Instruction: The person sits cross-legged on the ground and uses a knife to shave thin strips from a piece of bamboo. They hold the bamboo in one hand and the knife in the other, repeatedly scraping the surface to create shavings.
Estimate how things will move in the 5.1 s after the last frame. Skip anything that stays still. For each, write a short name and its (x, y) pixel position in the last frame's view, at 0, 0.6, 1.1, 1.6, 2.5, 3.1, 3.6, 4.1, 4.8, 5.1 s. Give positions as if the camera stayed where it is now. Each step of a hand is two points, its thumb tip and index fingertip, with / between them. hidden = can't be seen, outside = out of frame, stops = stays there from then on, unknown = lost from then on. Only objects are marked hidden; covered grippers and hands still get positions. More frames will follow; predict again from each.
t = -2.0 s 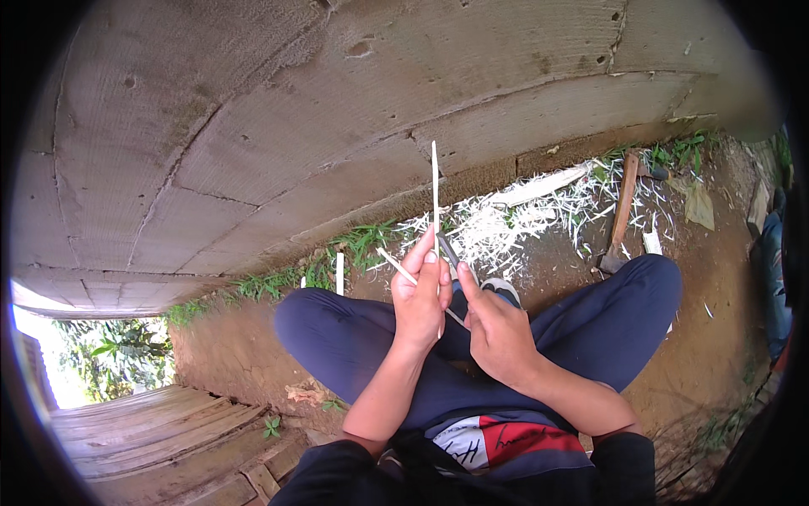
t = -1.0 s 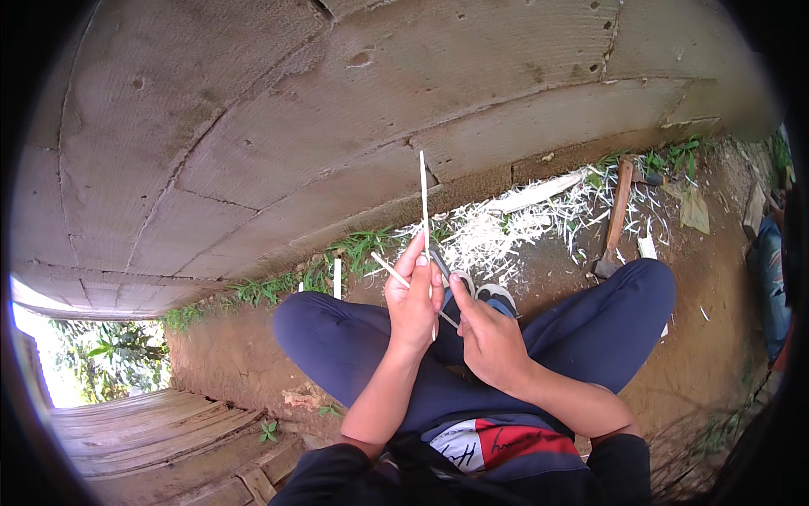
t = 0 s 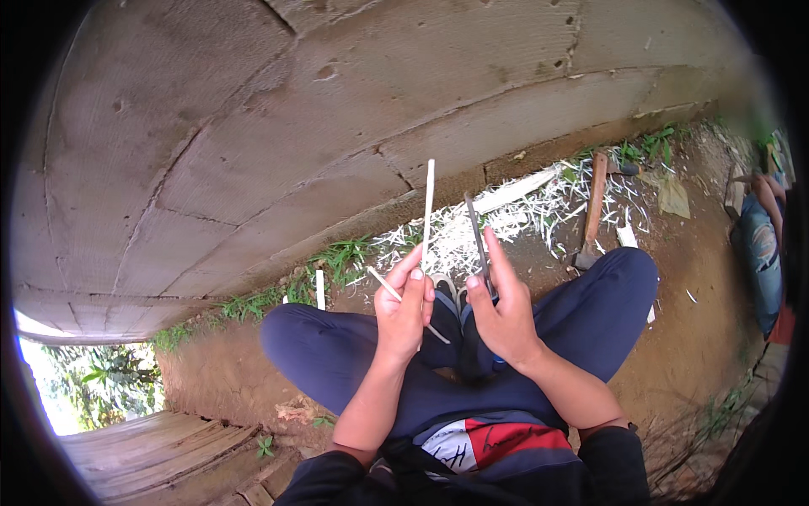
blue-handled carving knife: (483, 257) (536, 257) (539, 255) (534, 258) (562, 245) (559, 242) (561, 243) (514, 261) (488, 273) (480, 280)
long thin bamboo stick: (425, 250) (475, 282) (473, 278) (478, 278) (494, 273) (496, 266) (469, 284) (444, 262) (437, 258) (434, 258)
short thin bamboo stick: (406, 304) (431, 318) (429, 315) (432, 316) (437, 318) (434, 313) (435, 317) (422, 311) stops
left hand: (419, 273)/(422, 247) (455, 299)/(470, 275) (453, 296)/(466, 273) (456, 297)/(470, 275) (469, 305)/(475, 286) (465, 303)/(472, 286) (459, 296)/(469, 281) (434, 279)/(447, 264) (428, 275)/(439, 258) (425, 275)/(437, 258)
right hand: (474, 283)/(485, 236) (504, 256)/(526, 214) (514, 252)/(529, 215) (507, 256)/(523, 219) (535, 235)/(551, 205) (532, 236)/(548, 204) (537, 238)/(548, 205) (494, 257)/(497, 227) (471, 278)/(477, 244) (464, 290)/(474, 248)

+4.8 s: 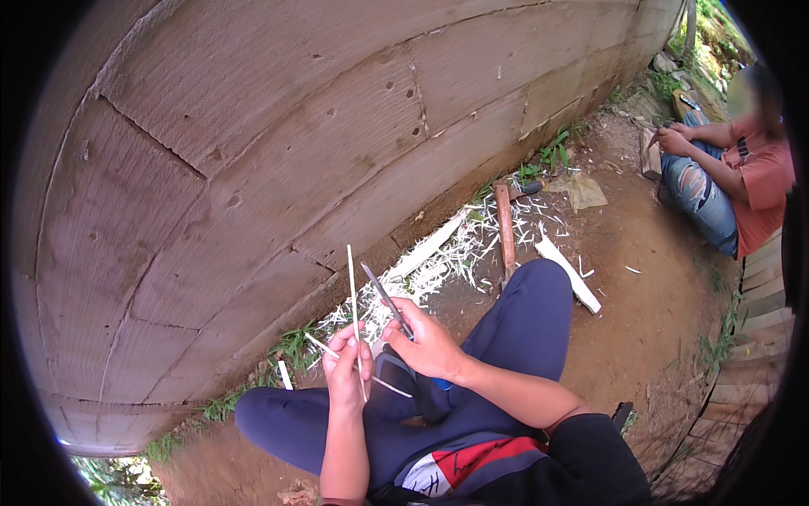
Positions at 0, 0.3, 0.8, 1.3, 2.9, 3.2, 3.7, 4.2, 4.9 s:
blue-handled carving knife: (403, 325) (397, 333) (424, 352) (418, 320) (363, 337) (365, 334) (362, 343) (408, 312) (404, 282)
long thin bamboo stick: (356, 324) (354, 324) (354, 323) (351, 318) (345, 316) (349, 319) (349, 326) (347, 325) (334, 321)
short thin bamboo stick: (356, 367) (356, 367) (355, 369) (351, 361) (339, 361) (344, 359) (344, 362) (335, 362) (300, 343)
left hand: (352, 340)/(359, 324) (350, 340)/(358, 324) (351, 340)/(357, 324) (347, 331)/(351, 312) (347, 341)/(341, 314) (350, 340)/(345, 314) (344, 339)/(344, 318) (340, 335)/(344, 315) (320, 328)/(338, 314)
right hand: (389, 333)/(388, 304) (385, 344)/(386, 308) (412, 322)/(425, 271) (409, 323)/(403, 289) (386, 374)/(366, 337) (384, 374)/(368, 336) (374, 382)/(366, 344) (408, 308)/(402, 285) (402, 294)/(404, 277)

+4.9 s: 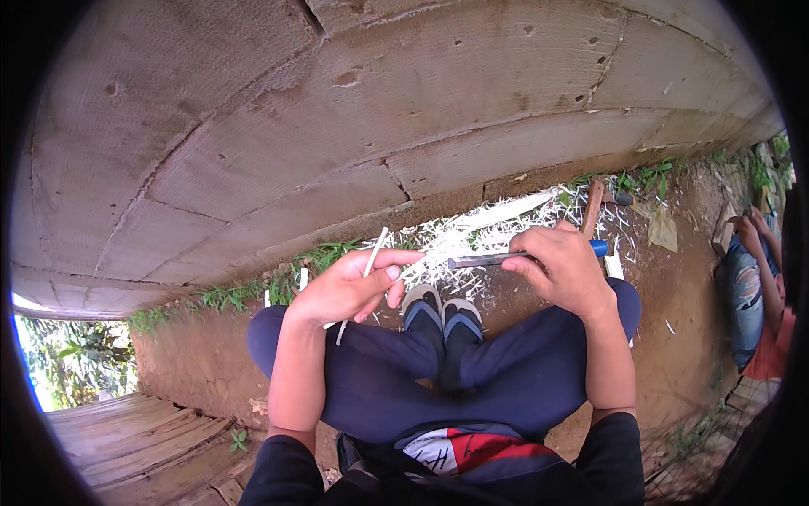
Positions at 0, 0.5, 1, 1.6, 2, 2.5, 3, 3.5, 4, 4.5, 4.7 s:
blue-handled carving knife: (516, 257) (504, 274) (505, 275) (501, 281) (500, 283) (495, 287) (510, 275) (485, 296) (520, 257) (528, 256) (519, 262)
long thin bamboo stick: (415, 268) (424, 289) (427, 294) (429, 301) (429, 304) (432, 292) (414, 249) (449, 244) (460, 259) (475, 267) (467, 276)
short thin bamboo stick: (363, 281) (372, 298) (376, 301) (382, 303) (384, 305) (386, 300) (374, 284) (415, 300) (414, 303) (424, 306) (426, 303)
left hand: (396, 272)/(421, 260) (405, 295)/(430, 281) (412, 303)/(437, 284) (412, 308)/(440, 293) (414, 309)/(440, 297) (419, 300)/(440, 284) (404, 257)/(420, 237) (447, 272)/(444, 251) (443, 275)/(457, 268) (459, 290)/(463, 280) (459, 286)/(462, 276)
right hand: (509, 269)/(517, 250) (504, 281)/(527, 274) (507, 285)/(525, 276) (505, 289)/(526, 280) (504, 293)/(522, 282) (494, 296)/(519, 287) (507, 285)/(521, 273) (449, 301)/(456, 304) (491, 247)/(480, 251) (494, 251)/(488, 254) (483, 265)/(479, 267)

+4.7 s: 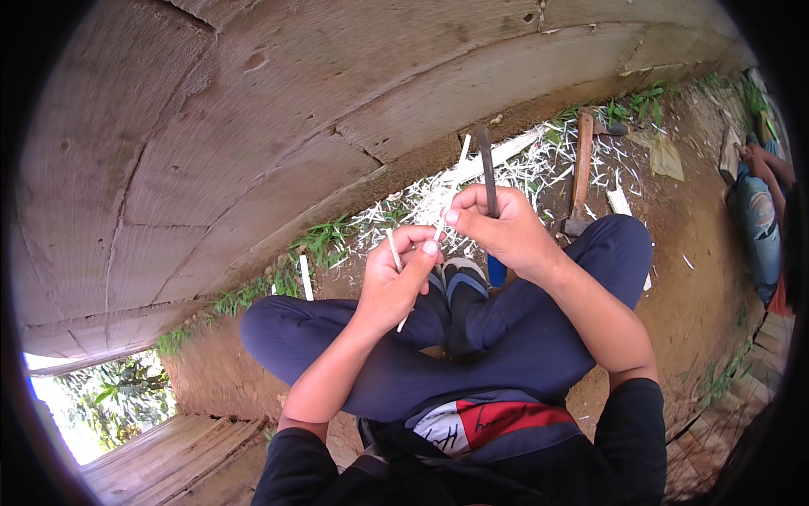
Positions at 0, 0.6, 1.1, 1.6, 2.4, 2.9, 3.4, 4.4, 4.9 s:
blue-handled carving knife: (493, 206) (450, 218) (479, 209) (455, 226) (408, 258) (412, 253) (407, 257) (445, 233) (409, 263)
long thin bamboo stick: (439, 231) (396, 239) (430, 253) (386, 257) (374, 257) (386, 258) (378, 256) (421, 270) (377, 260)
short thin bamboo stick: (399, 268) (375, 257) (402, 275) (373, 256) (361, 258) (373, 261) (361, 259) (402, 283) (363, 261)
left hand: (432, 244)/(435, 232) (396, 228)/(391, 189) (429, 256)/(436, 225) (382, 217)/(384, 189) (364, 221)/(365, 191) (377, 225)/(378, 193) (367, 223)/(369, 191) (421, 257)/(422, 219) (368, 224)/(365, 193)
right hand: (451, 216)/(450, 219) (454, 222)/(452, 199) (449, 202)/(445, 194) (451, 229)/(448, 179) (422, 280)/(399, 232) (424, 280)/(404, 229) (420, 284)/(401, 236) (445, 237)/(436, 185) (423, 287)/(400, 239)

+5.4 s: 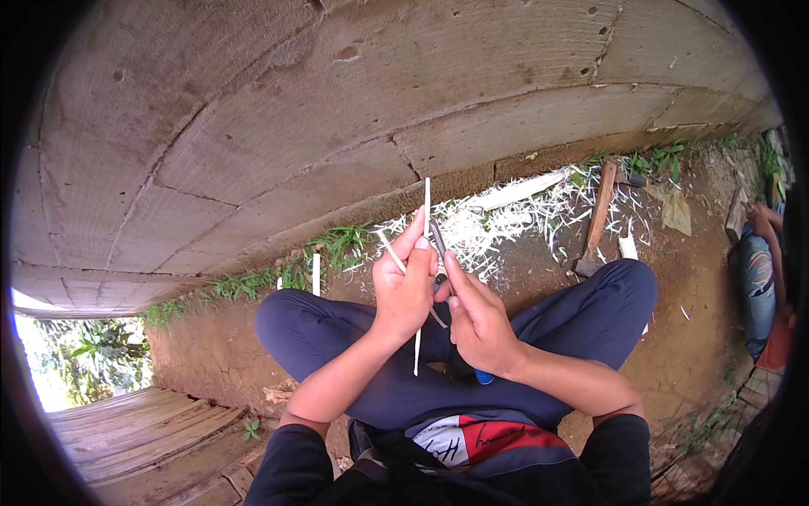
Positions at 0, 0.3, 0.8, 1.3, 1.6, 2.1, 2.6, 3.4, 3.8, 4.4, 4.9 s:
blue-handled carving knife: (446, 268) (447, 263) (443, 269) (441, 267) (440, 268) (442, 282) (414, 259) (403, 250) (405, 247) (408, 247) (417, 249)
long thin bamboo stick: (423, 272) (430, 274) (422, 270) (421, 269) (418, 267) (400, 256) (367, 229) (378, 242) (384, 244) (390, 245) (398, 250)
short thin bamboo stick: (410, 277) (414, 277) (408, 271) (408, 270) (405, 268) (384, 250) (345, 228) (356, 242) (361, 239) (369, 241) (384, 240)
left hand: (423, 243)/(422, 210) (430, 244)/(429, 213) (417, 236)/(417, 204) (419, 236)/(420, 204) (417, 231)/(415, 201) (399, 220)/(398, 191) (355, 188)/(355, 160) (371, 206)/(373, 177) (377, 206)/(380, 179) (388, 210)/(390, 183) (406, 211)/(412, 188)
right hand: (455, 305)/(448, 254) (452, 304)/(449, 255) (447, 300)/(442, 252) (449, 297)/(442, 249) (446, 299)/(441, 253) (439, 281)/(446, 238) (408, 264)/(405, 214) (404, 274)/(401, 232) (410, 271)/(404, 230) (411, 272)/(409, 228) (415, 274)/(420, 234)

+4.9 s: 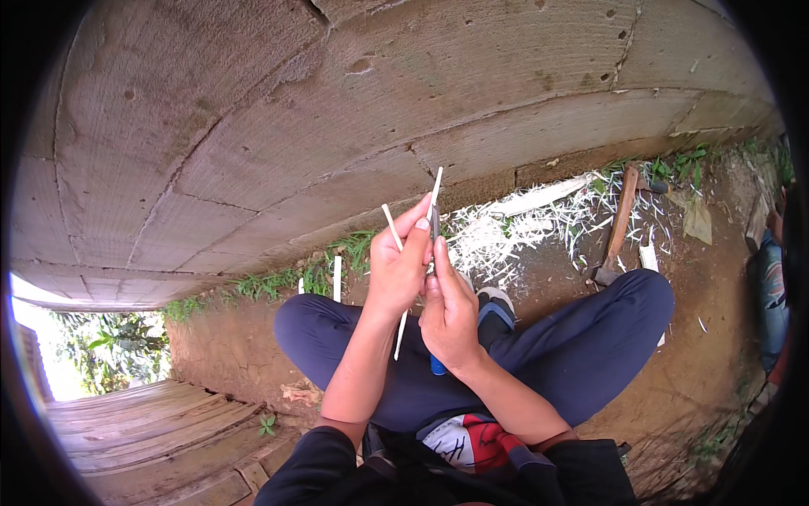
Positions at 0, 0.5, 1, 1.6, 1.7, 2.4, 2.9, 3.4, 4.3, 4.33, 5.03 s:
blue-handled carving knife: (435, 259) (511, 252) (437, 264) (438, 265) (437, 265) (449, 262) (444, 269) (468, 274) (517, 262) (520, 263) (468, 288)
long thin bamboo stick: (416, 261) (429, 280) (406, 265) (404, 268) (406, 269) (421, 269) (416, 274) (430, 286) (445, 297) (444, 297) (367, 229)
short thin bamboo stick: (402, 250) (416, 273) (395, 264) (392, 259) (393, 260) (406, 252) (405, 259) (423, 276) (431, 288) (431, 288) (359, 256)
left hand: (424, 222)/(431, 198) (444, 248)/(453, 226) (413, 229)/(419, 205) (412, 231)/(428, 206) (415, 232)/(429, 209) (433, 230)/(443, 210) (429, 235)/(439, 209) (446, 245)/(458, 220) (465, 264)/(471, 256) (461, 262)/(469, 256) (345, 214)/(358, 214)
right hand: (432, 284)/(438, 244) (512, 236)/(532, 201) (436, 282)/(438, 243) (436, 286)/(440, 245) (437, 286)/(440, 246) (444, 286)/(456, 238) (441, 282)/(451, 243) (466, 271)/(482, 236) (500, 240)/(532, 206) (507, 237)/(540, 206) (440, 280)/(467, 240)

